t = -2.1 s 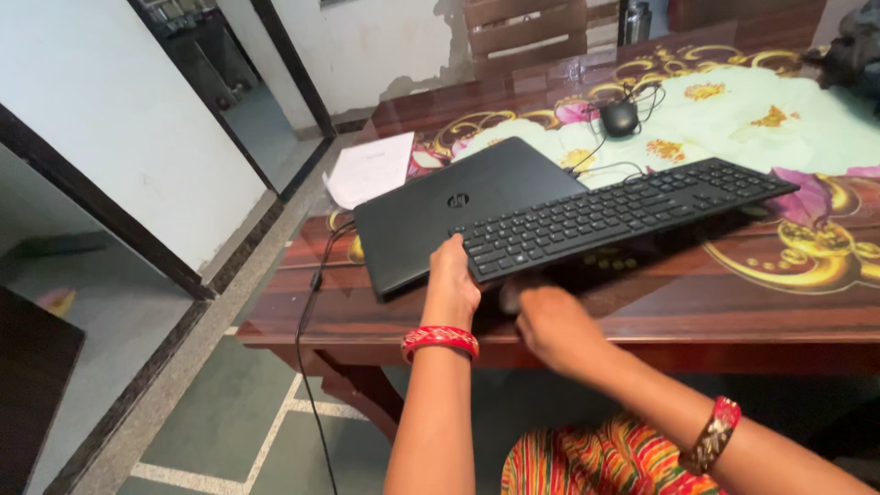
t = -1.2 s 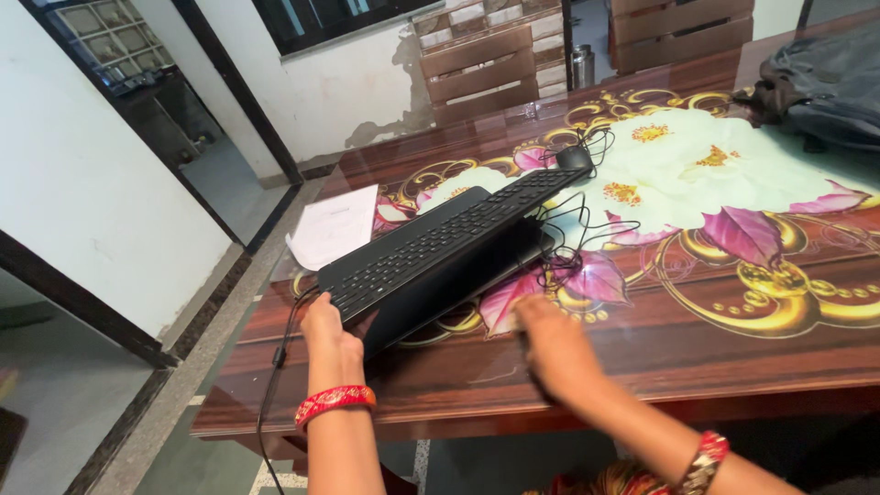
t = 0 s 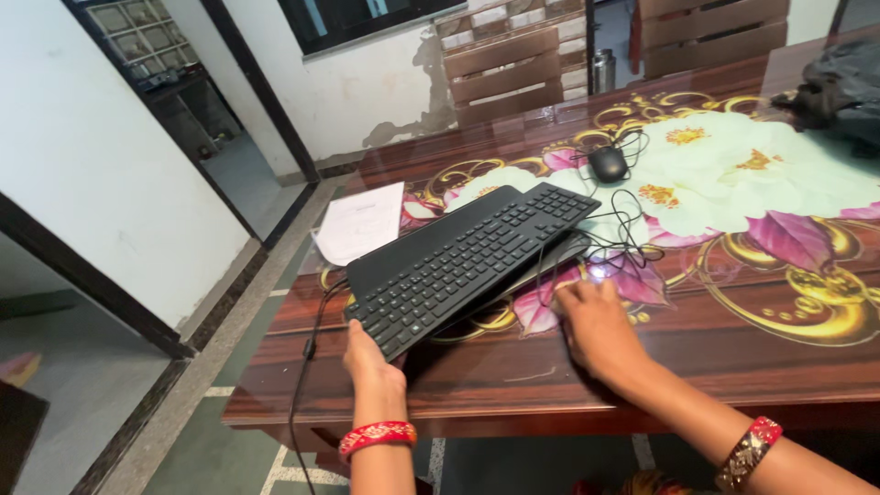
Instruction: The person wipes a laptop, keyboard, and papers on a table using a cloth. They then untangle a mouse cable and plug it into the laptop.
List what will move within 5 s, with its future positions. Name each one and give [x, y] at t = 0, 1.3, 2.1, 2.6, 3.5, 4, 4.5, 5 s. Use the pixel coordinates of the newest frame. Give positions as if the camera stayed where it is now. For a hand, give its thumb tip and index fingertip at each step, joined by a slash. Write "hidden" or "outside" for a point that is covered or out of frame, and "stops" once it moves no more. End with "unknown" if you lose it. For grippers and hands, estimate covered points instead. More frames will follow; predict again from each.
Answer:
small beige cloth: [561, 301] [424, 341] [556, 318] [464, 367] [539, 351] [641, 325] [809, 276] [613, 301]
left hand: [353, 320]/[369, 314] [358, 338]/[359, 329] [369, 337]/[352, 332] [370, 345]/[352, 339] [370, 343]/[355, 339] [381, 336]/[358, 331] [627, 338]/[590, 282] [559, 245]/[564, 238]
right hand: [571, 317]/[557, 298] [440, 354]/[423, 330] [583, 341]/[558, 313] [490, 403]/[467, 367] [552, 396]/[541, 352] [652, 368]/[640, 333] [818, 318]/[791, 278] [610, 354]/[614, 298]

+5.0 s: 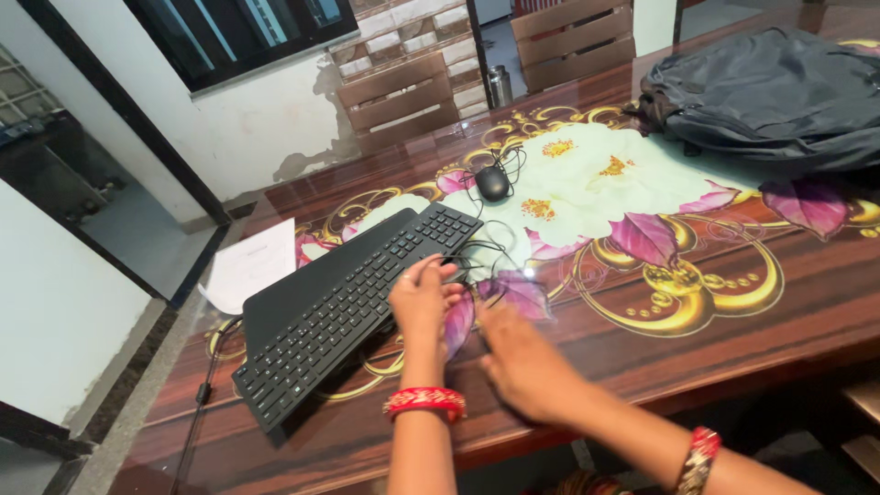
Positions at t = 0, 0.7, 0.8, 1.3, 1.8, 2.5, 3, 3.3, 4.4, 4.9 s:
small beige cloth: [483, 311] [581, 234] [609, 233] [477, 348] [614, 298] [456, 351] [558, 253] [447, 310] [349, 371] [395, 408]
tangled black cable: [488, 257] [495, 240] [497, 242] [505, 244] [503, 250] [524, 245] [541, 207] stops
left hand: [433, 264]/[439, 256] [413, 276]/[417, 266] [420, 274]/[422, 265] [435, 278]/[436, 270] [459, 311]/[460, 306] [519, 295]/[512, 289] [387, 373]/[380, 358] [368, 381]/[370, 366] [295, 427]/[289, 408] [295, 425]/[296, 405]
right hand: [487, 361]/[483, 308] [606, 253]/[596, 238] [634, 254]/[623, 235] [494, 385]/[473, 347] [640, 329]/[620, 294] [471, 402]/[466, 367] [559, 265]/[567, 247] [450, 334]/[449, 316] [353, 392]/[353, 364] [412, 418]/[402, 400]

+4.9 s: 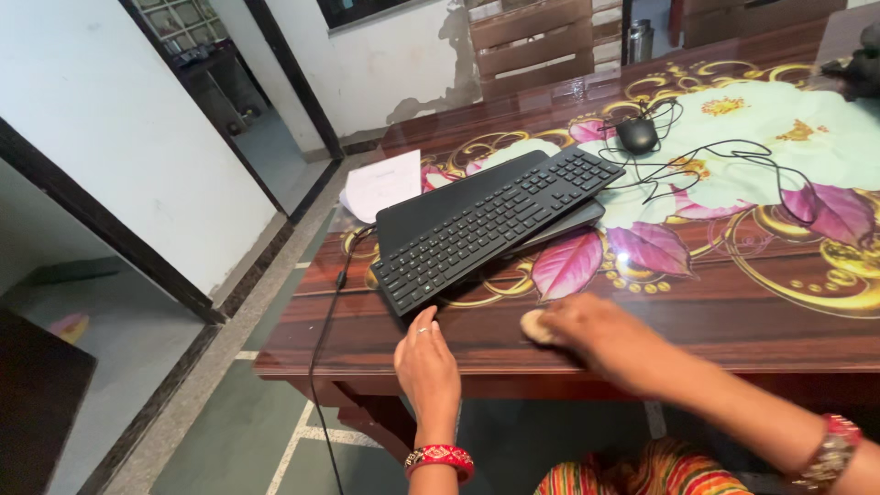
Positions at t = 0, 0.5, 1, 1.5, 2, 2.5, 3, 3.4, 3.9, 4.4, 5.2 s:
small beige cloth: [536, 326] [603, 293] [600, 290] [597, 287] hidden hidden hidden [466, 342] [455, 340] [444, 338] [689, 216]
left hand: [432, 322]/[431, 306] [435, 324]/[432, 309] [436, 325]/[427, 305] [430, 329]/[426, 310] [439, 330]/[431, 305] [444, 327]/[437, 307] [440, 328]/[425, 307] [425, 336]/[408, 319] [418, 331]/[398, 322] [417, 332]/[401, 323] [426, 336]/[406, 320]
right hand: [554, 338]/[542, 321] [621, 320]/[617, 299] [495, 293]/[493, 285] [620, 313]/[608, 275] [515, 276]/[514, 269] [588, 308]/[579, 283] [510, 284]/[511, 279] [491, 360]/[477, 340] [527, 291]/[521, 273] [461, 359]/[455, 344] [706, 232]/[708, 218]

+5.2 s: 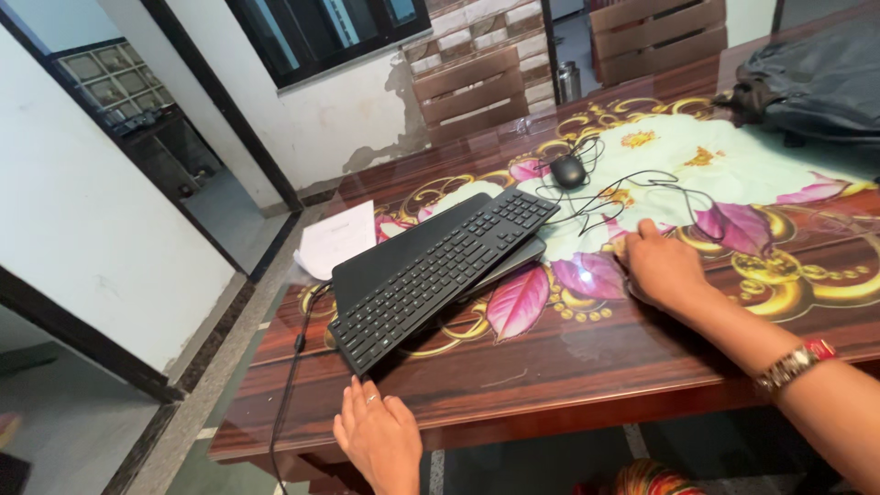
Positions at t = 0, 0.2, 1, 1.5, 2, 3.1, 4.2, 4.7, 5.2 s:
small beige cloth: [620, 250] [653, 277] [628, 247] [712, 291] [660, 247] [660, 258] [707, 298] [564, 336] [735, 305]
left hand: [387, 397]/[366, 382] [401, 393]/[370, 379] [546, 341]/[501, 321] [546, 342]/[502, 322] [545, 340]/[500, 320] [543, 339]/[500, 318] [538, 336]/[499, 320] [525, 337]/[500, 320] [494, 353]/[475, 336]
right hand: [636, 264]/[636, 250] [654, 289]/[662, 281] [646, 256]/[650, 242] [728, 314]/[730, 296] [676, 252]/[672, 238] [691, 270]/[666, 248] [716, 311]/[728, 301] [580, 351]/[576, 335] [737, 317]/[752, 306]

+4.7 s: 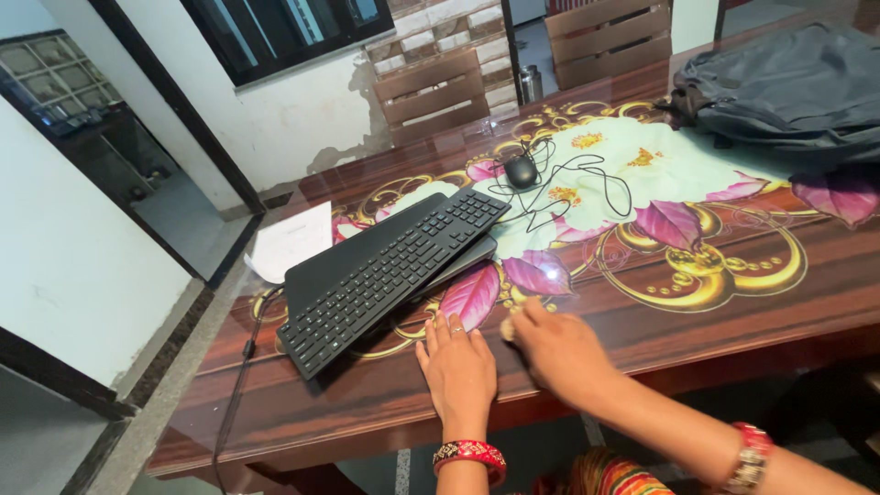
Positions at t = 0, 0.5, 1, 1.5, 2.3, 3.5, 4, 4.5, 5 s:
small beige cloth: [510, 327] [665, 290] [566, 299] [563, 298] [440, 325] [442, 337] [539, 280] [435, 307] [408, 348]
left hand: [474, 331]/[450, 315] [443, 348]/[425, 332] [438, 343]/[422, 333] [435, 343]/[421, 331] [421, 347]/[414, 335] [409, 346]/[400, 332] [348, 375]/[346, 359] stops
right hand: [525, 342]/[521, 326] [668, 301]/[680, 291] [567, 313]/[579, 304] [564, 309]/[578, 301] [450, 333]/[453, 322] [450, 341]/[455, 333] [543, 288]/[554, 277] [443, 313]/[444, 307] [422, 362]/[416, 346]

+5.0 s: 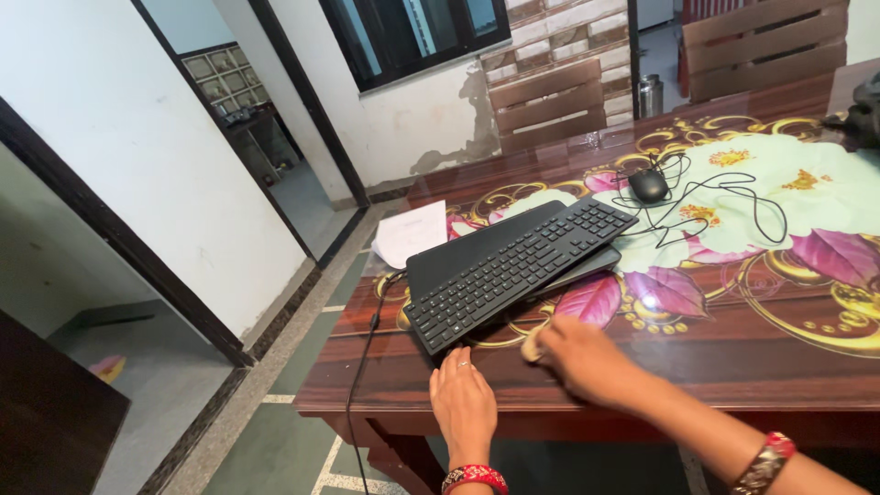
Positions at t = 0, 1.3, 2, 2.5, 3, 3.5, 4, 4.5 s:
black keyboard: [523, 269] [509, 273] [532, 300] [599, 324] [598, 328] [595, 327] [604, 313] [609, 305]
small beige cloth: [533, 345] [659, 305] [705, 279] [773, 260] [782, 263] [762, 265] [749, 267] [750, 269]
left hand: [471, 366]/[465, 349] [411, 349]/[424, 340] [416, 376]/[426, 363] [459, 395]/[475, 383] [460, 399]/[467, 391] [464, 397]/[471, 390] [475, 376]/[484, 372] [490, 346]/[486, 355]
right hand: [547, 361]/[542, 344] [661, 321]/[664, 300] [703, 293]/[711, 277] [765, 272]/[786, 257] [773, 273]/[793, 263] [755, 273]/[775, 261] [742, 278]/[759, 263] [747, 277]/[764, 265]

